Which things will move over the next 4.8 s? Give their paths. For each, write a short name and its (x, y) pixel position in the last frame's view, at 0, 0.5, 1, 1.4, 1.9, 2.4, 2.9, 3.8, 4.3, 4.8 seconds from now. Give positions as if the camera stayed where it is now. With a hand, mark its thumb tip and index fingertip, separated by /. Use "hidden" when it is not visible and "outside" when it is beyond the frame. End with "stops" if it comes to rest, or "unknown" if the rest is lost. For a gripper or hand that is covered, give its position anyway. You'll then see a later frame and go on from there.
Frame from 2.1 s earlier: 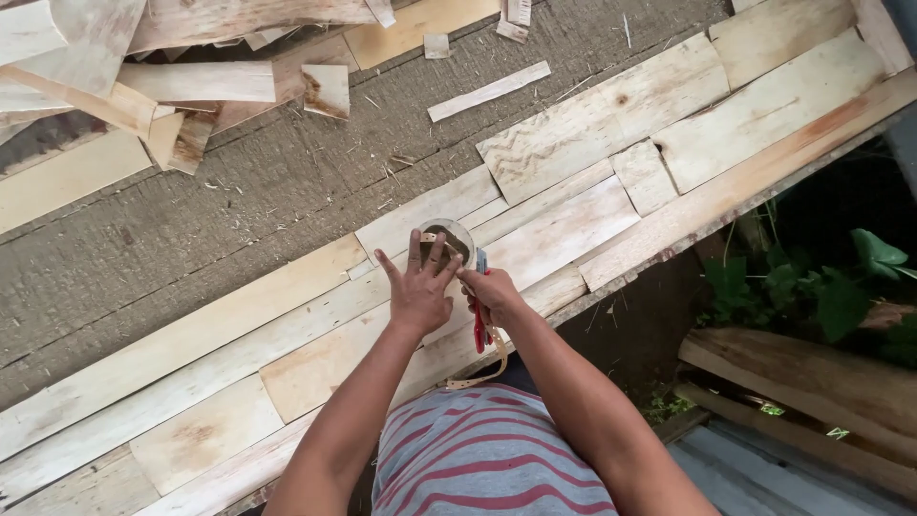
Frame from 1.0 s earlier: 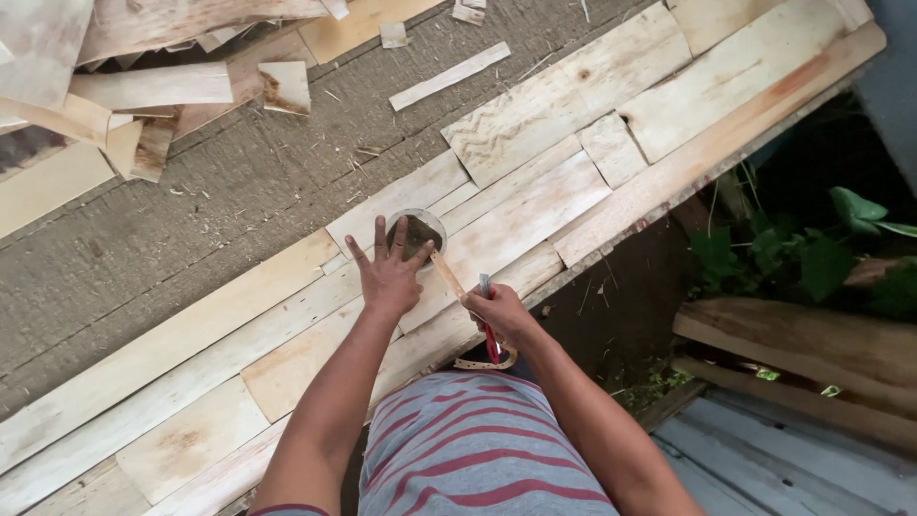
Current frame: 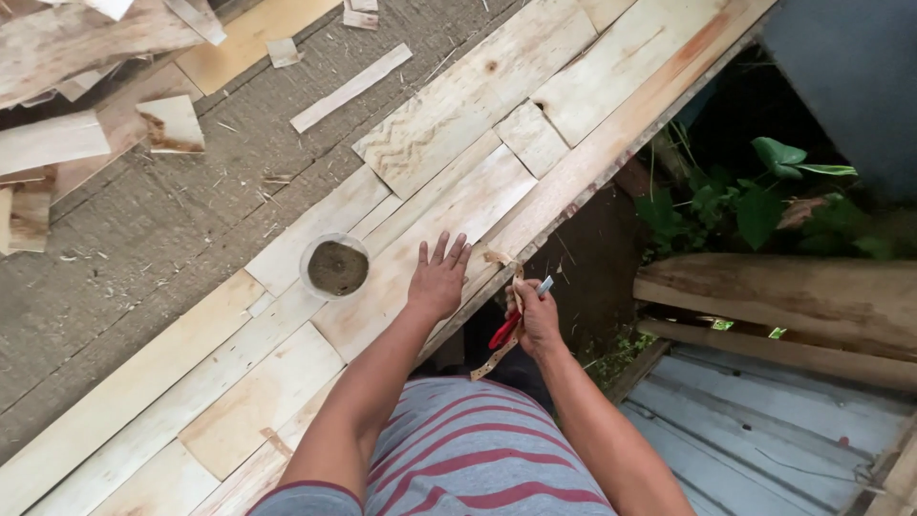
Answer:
strip of brown perforated paper tape: (513, 304) (524, 263) (522, 256) (513, 241) (499, 259) (506, 268) (510, 269) stops
red utility knife: (514, 318) (526, 276) (533, 260) (527, 262) (523, 281) (531, 288) (534, 289) (538, 293) (538, 295) (543, 299)
left hand: (465, 281)/(467, 247) (464, 277)/(463, 247) (462, 278)/(461, 248) (463, 279)/(465, 246) (464, 281)/(467, 246) (465, 281)/(476, 232) (464, 279)/(481, 227) (465, 258)/(479, 231) (464, 256)/(475, 235) (495, 250)/(479, 231)
right hand: (515, 283)/(519, 286) (519, 240)/(524, 244) (503, 233)/(510, 240) (503, 232)/(510, 237) (497, 257)/(501, 260) (506, 267)/(508, 271) (510, 271)/(509, 278) (516, 274)/(515, 279) (515, 274)/(515, 280) (514, 282)/(519, 288)

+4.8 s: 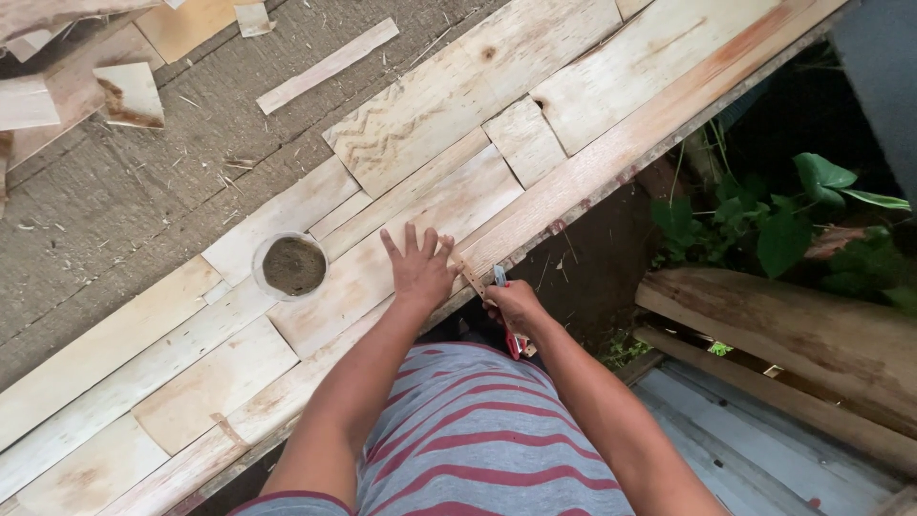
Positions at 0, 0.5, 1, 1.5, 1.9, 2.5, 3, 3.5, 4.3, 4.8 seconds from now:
strip of brown perforated paper tape: (480, 291) (484, 296) (480, 291) (530, 282) (535, 270) (466, 266) (472, 274) (483, 300) (481, 290) (480, 298)
red utility knife: (509, 320) (506, 319) (504, 315) (475, 251) (473, 248) (489, 251) (544, 255) (528, 232) (540, 236) (525, 233)
left hand: (461, 265)/(449, 240) (468, 270)/(446, 237) (473, 279)/(448, 237) (466, 279)/(442, 235) (466, 282)/(433, 233) (468, 282)/(434, 231) (472, 295)/(462, 258) (473, 287)/(471, 284) stops
right hand: (481, 297)/(486, 304) (478, 295)/(482, 304) (475, 292)/(480, 301) (460, 257)/(479, 256) (458, 254)/(475, 253) (470, 268)/(488, 255) (498, 257)/(501, 257) (482, 269)/(487, 266) (498, 256)/(494, 254) (480, 270)/(486, 266)

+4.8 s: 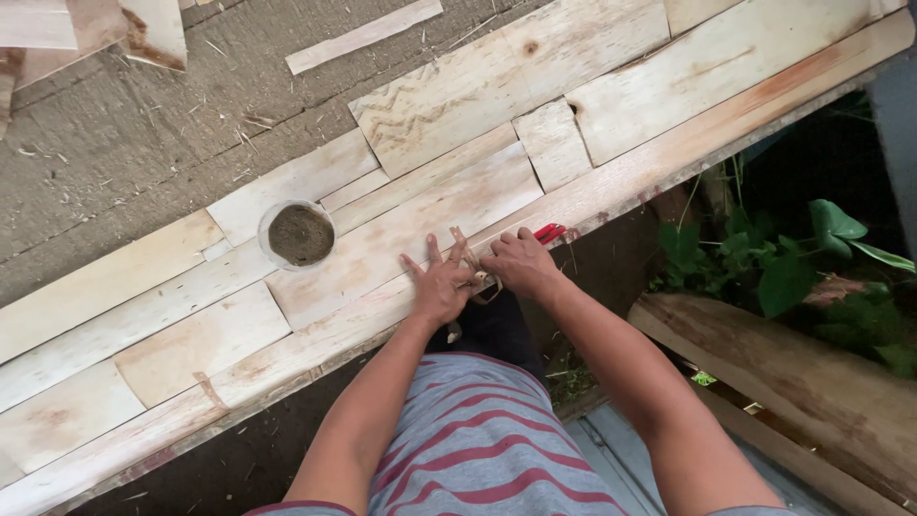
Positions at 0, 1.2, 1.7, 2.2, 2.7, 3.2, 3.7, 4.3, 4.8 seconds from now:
strip of brown perforated paper tape: (483, 297) (420, 207) (424, 215) (372, 203) (378, 201) stops
red utility knife: (537, 238) (510, 259) (492, 245) (491, 248) (505, 254) (509, 258) (498, 237) (494, 227) (521, 240)
left hand: (475, 291)/(477, 286) (425, 228)/(414, 218) (452, 242)/(399, 197) (465, 244)/(416, 193) (466, 247)/(423, 189) (470, 251)/(420, 189) (462, 240)/(417, 182) (461, 245)/(419, 180) (456, 244)/(433, 186)
right hand: (486, 269)/(492, 266) (475, 268)/(485, 251) (481, 272)/(489, 250) (476, 269)/(490, 253) (472, 265)/(489, 246) (473, 277)/(492, 248) (485, 244)/(497, 240) stops

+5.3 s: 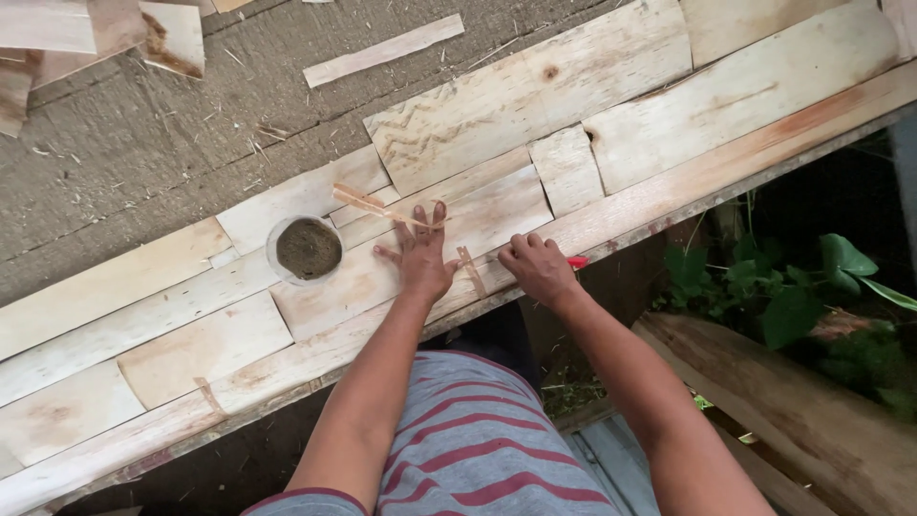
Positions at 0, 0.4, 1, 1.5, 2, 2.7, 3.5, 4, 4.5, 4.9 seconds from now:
red utility knife: (562, 262) (562, 254) (560, 251) (555, 239) (550, 232) (492, 249) (494, 266) (511, 286) (511, 269) (514, 286)
right hand: (518, 260)/(512, 253) (517, 256)/(509, 252) (510, 255)/(506, 254) (508, 254)/(503, 250) (505, 254)/(502, 248) (471, 266)/(492, 256) (476, 282)/(496, 269) (480, 290)/(503, 280) (477, 282)/(508, 276) (477, 295)/(507, 275)

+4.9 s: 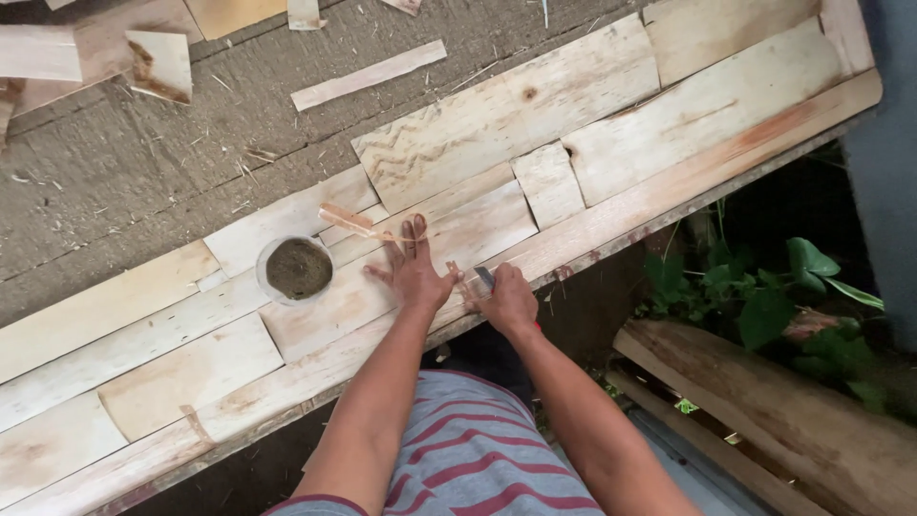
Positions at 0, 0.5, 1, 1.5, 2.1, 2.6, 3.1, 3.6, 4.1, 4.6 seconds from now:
small clear plastic cup with dark contents: (295, 269) (295, 269) (295, 269) (296, 261) (452, 248) (592, 243) (678, 202) (742, 143) (766, 64) (757, 70)
strip of brown perforated paper tape: (362, 229) (362, 230) (329, 251) (239, 261) (349, 243) (524, 218) (612, 167) (694, 116) (708, 64) (801, 55)
red utility knife: (503, 295) (497, 284) (462, 304) (404, 316) (497, 298) (594, 297) (693, 264) (749, 201) (795, 118) (856, 106)
left hand: (456, 274)/(417, 219) (452, 280)/(414, 219) (370, 272)/(341, 245) (306, 289)/(249, 287) (424, 267)/(397, 216) (601, 246)/(588, 199) (664, 208)/(659, 180) (755, 138)/(748, 113) (763, 68)/(742, 15) (844, 93)/(864, 49)
right hand: (467, 306)/(495, 285) (477, 304)/(499, 284) (431, 287)/(446, 281) (365, 305)/(374, 283) (489, 253)/(497, 242) (603, 248)/(603, 247) (708, 214)/(699, 214) (759, 154)/(748, 156) (795, 72)/(782, 75) (847, 102)/(845, 97)

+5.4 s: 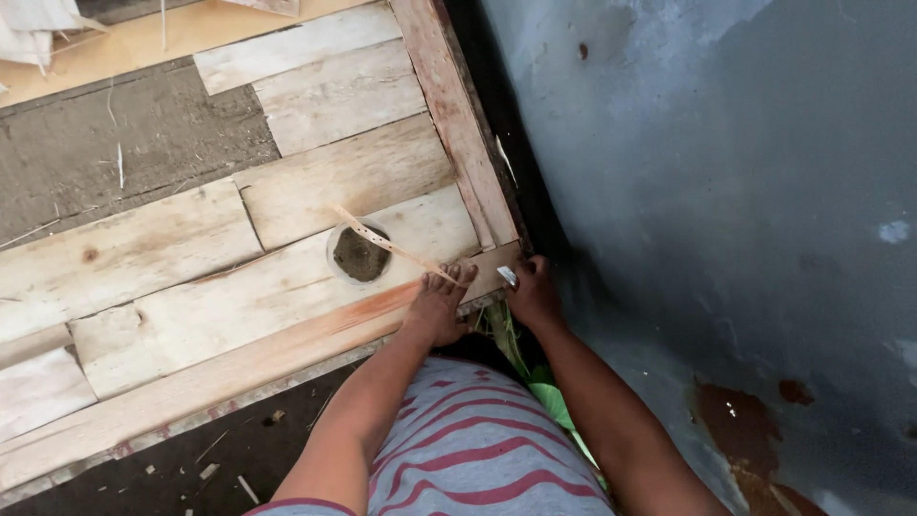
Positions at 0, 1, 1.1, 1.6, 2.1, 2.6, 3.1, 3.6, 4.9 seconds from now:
strip of brown perforated paper tape: (390, 247) (393, 237) (394, 237) (394, 237) (397, 235) (371, 236) (399, 247) (402, 254) (382, 273)
red utility knife: (513, 282) (485, 272) (492, 268) (519, 259) (518, 283) (464, 280) (443, 281) (448, 303) (437, 333)
left hand: (473, 329)/(474, 269) (466, 323)/(469, 265) (464, 322)/(468, 266) (466, 321)/(470, 263) (469, 307)/(466, 256) (435, 262)/(438, 247) (412, 231)/(417, 251) (367, 199)/(372, 206) (351, 236)/(337, 231)
right hand: (505, 286)/(514, 267) (482, 279)/(484, 246) (483, 275)/(483, 249) (504, 257)/(516, 240) (501, 254)/(505, 246) (451, 228)/(449, 222) (405, 246)/(402, 228) (410, 264)/(416, 254) (397, 281)/(402, 291)

